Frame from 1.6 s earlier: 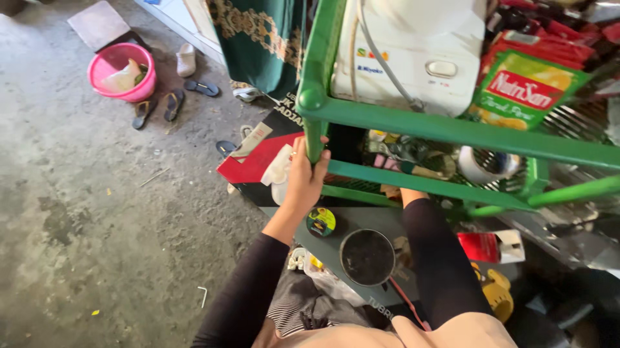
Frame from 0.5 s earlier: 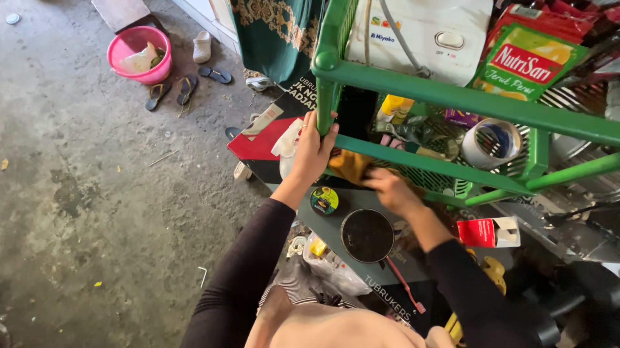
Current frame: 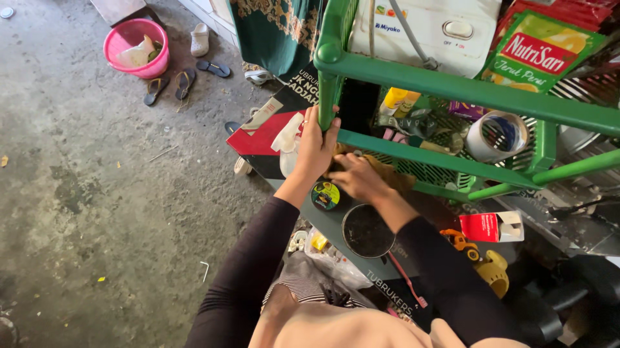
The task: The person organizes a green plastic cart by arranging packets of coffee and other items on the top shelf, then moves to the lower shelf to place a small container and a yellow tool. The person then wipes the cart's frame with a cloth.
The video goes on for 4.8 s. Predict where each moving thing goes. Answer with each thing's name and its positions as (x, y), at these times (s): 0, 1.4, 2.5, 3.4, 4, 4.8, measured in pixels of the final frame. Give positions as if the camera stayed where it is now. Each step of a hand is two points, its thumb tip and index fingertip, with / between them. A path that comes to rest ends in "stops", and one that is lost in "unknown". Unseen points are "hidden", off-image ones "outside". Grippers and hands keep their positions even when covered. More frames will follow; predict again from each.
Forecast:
green plastic tiered rack: (465, 97) (453, 102) (456, 88) (448, 89) (462, 93) (473, 98)
mustard-brown cloth: (373, 171) (396, 182) (416, 177) (399, 185) (388, 190) (355, 182)
right hand: (337, 182)/(332, 176) (396, 184)/(398, 174) (425, 184)/(423, 172) (435, 178)/(440, 164) (386, 152)/(382, 140) (368, 176)/(355, 179)

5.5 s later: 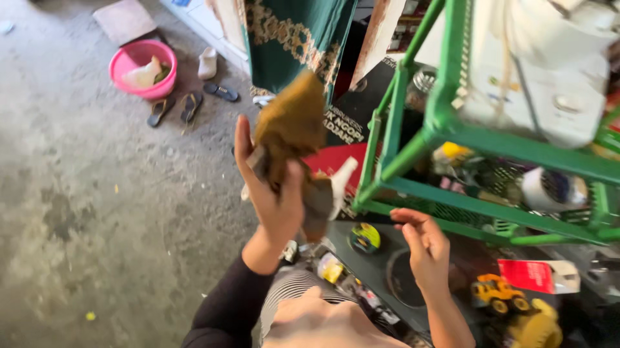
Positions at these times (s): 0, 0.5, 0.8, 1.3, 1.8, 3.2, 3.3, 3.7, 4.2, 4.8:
green plastic tiered rack: (504, 145) (471, 111) (456, 105) (449, 118) (462, 115) (438, 84) stops
mustard-brown cloth: (291, 140) (318, 115) (322, 92) (325, 107) (367, 101) (271, 120) (266, 120) (259, 121) (282, 120) (329, 83)
translucent white spray bottle: (336, 189) (336, 189) (336, 189) (336, 189) (336, 189) (326, 177) (324, 170) (313, 186) (314, 184) (318, 165)
left hand: (292, 162)/(247, 130) (360, 141)/(372, 127) (365, 105)/(373, 99) (370, 99)/(368, 96) (367, 89)/(364, 94) (275, 95)/(286, 103) (270, 99)/(281, 109) (262, 95)/(275, 103) (288, 99)/(297, 108) (333, 78)/(339, 70)
right hand: (412, 224)/(403, 212) (383, 180)/(362, 187) (370, 168)/(349, 183) (361, 173)/(339, 187) (372, 175)/(346, 188) (308, 159)/(332, 158) (309, 147)/(338, 146) (340, 141)/(345, 145) (339, 128)/(340, 135) (334, 115)/(329, 124)

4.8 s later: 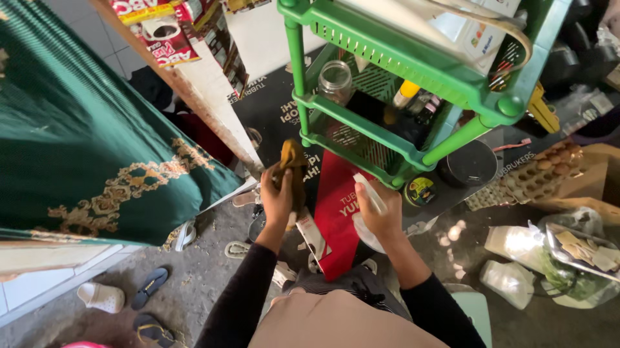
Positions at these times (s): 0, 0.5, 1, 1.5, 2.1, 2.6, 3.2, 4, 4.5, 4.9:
green plastic tiered rack: (407, 82) (407, 82) (407, 82) (381, 81) (402, 70) (410, 74) (456, 67) (442, 62) (425, 44) (457, 45)
mustard-brown cloth: (292, 176) (308, 168) (305, 169) (294, 172) (314, 175) (337, 178) (323, 173) (405, 187) (416, 197) (331, 191)
left hand: (289, 170)/(280, 161) (352, 168)/(356, 148) (344, 164)/(345, 141) (317, 140)/(319, 139) (366, 170)/(369, 161) (384, 184)/(396, 176) (315, 186)/(305, 181) (401, 192)/(399, 178) (415, 200)/(411, 196) (309, 189)/(303, 165)
right hand: (358, 185)/(360, 193) (345, 220)/(352, 194) (376, 230)/(371, 197) (390, 186)/(390, 174) (411, 192)/(403, 161) (412, 199)/(404, 178) (480, 191)/(474, 194) (421, 200)/(409, 172) (417, 182)/(398, 165) (460, 167)/(467, 146)

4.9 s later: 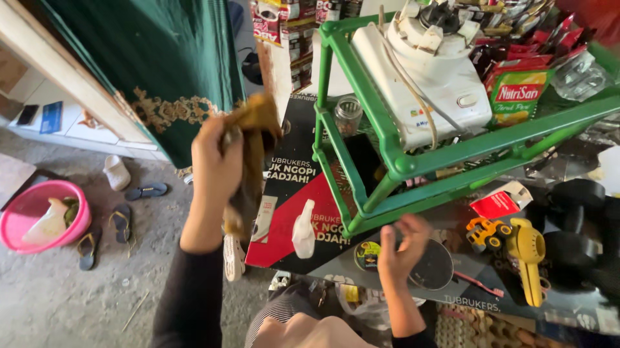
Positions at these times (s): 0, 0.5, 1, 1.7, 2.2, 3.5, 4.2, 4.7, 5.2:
green plastic tiered rack: (436, 126) (417, 129) (389, 128) (413, 116) (429, 122) (435, 143) (448, 144) (435, 126) (428, 123)
mustard-brown cloth: (252, 150) (284, 134) (268, 160) (296, 189) (317, 188) (335, 105) (337, 92) (339, 141) (338, 168)
left hand: (236, 135)/(242, 115) (297, 111)/(310, 94) (277, 133)/(291, 112) (304, 169)/(323, 149) (325, 177)/(350, 165) (332, 117)/(337, 101) (328, 99)/(339, 84) (329, 149)/(343, 138) (327, 177)/(342, 170)
right hand: (388, 228)/(406, 215) (351, 198)/(396, 181) (371, 203)/(396, 186) (444, 179)/(473, 164) (473, 175)/(482, 171) (482, 195)/(496, 187) (483, 207)/(486, 201) (483, 185)/(495, 178) (478, 181)/(485, 174)

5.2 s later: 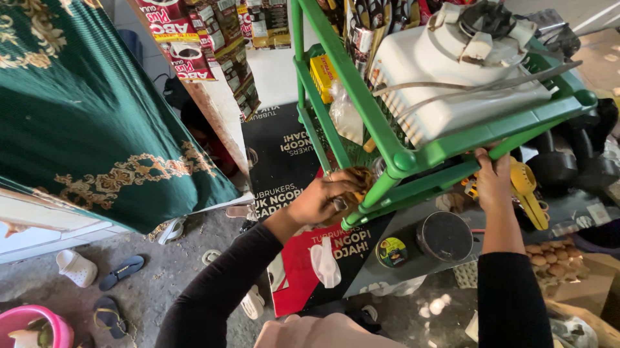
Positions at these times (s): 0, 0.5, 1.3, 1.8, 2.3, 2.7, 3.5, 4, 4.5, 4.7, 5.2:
green plastic tiered rack: (412, 106) (413, 99) (434, 115) (448, 120) (450, 116) (449, 118) (441, 114) (442, 121) (442, 125) (436, 115) (441, 111)
mustard-brown cloth: (353, 191) (294, 212) (428, 207) (383, 196) (406, 222) (383, 204) (380, 199) (454, 176) (381, 209) (381, 208) (423, 148)
left hand: (343, 204)/(357, 193) (289, 184)/(299, 168) (373, 201)/(360, 170) (385, 187)/(389, 178) (389, 184)/(392, 177) (390, 184)/(393, 181) (391, 186)/(393, 166) (389, 189)/(395, 169) (391, 190)/(396, 165) (387, 187)/(393, 167) (389, 188)/(396, 161)
right hand: (479, 152)/(483, 142) (486, 152)/(486, 143) (435, 232)/(442, 195) (369, 220)/(379, 210) (390, 236)/(401, 224) (375, 219)/(382, 212) (377, 218)/(379, 204) (447, 182)/(450, 172) (379, 217)/(380, 212) (378, 224)/(380, 217) (390, 178)/(421, 154)

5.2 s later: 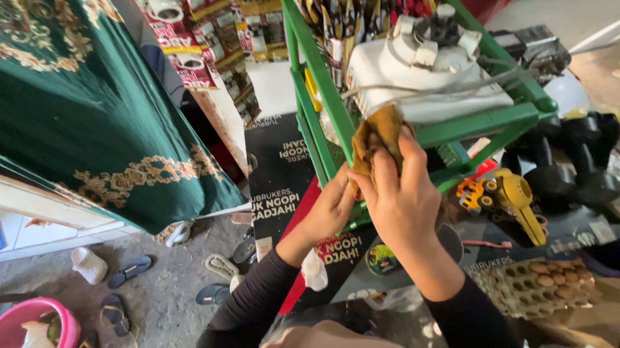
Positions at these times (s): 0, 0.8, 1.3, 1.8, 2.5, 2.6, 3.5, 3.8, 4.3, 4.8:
green plastic tiered rack: (407, 111) (399, 117) (417, 123) (425, 132) (430, 158) (428, 160) (429, 178) (422, 165) (410, 147) (404, 143)
mustard-brown cloth: (380, 140) (364, 207) (350, 233) (334, 199) (299, 161) (297, 164) (296, 167) (289, 186) (307, 194) (299, 198)
left hand: (359, 182)/(367, 159) (323, 180)/(340, 173) (338, 217)/(338, 193) (329, 201)/(324, 165) (309, 126)/(309, 121) (309, 128)/(309, 123) (306, 132)/(309, 130) (326, 195)/(331, 189) (326, 188)/(332, 180) (331, 225)/(338, 214)
right hand: (352, 169)/(377, 146) (356, 216)/(366, 209) (389, 194)/(378, 183) (350, 182)/(348, 180) (348, 218)/(352, 208) (347, 219)/(350, 207) (368, 229)/(375, 221) (365, 216)/(370, 209) (365, 202)/(356, 192) (346, 213)/(357, 198)

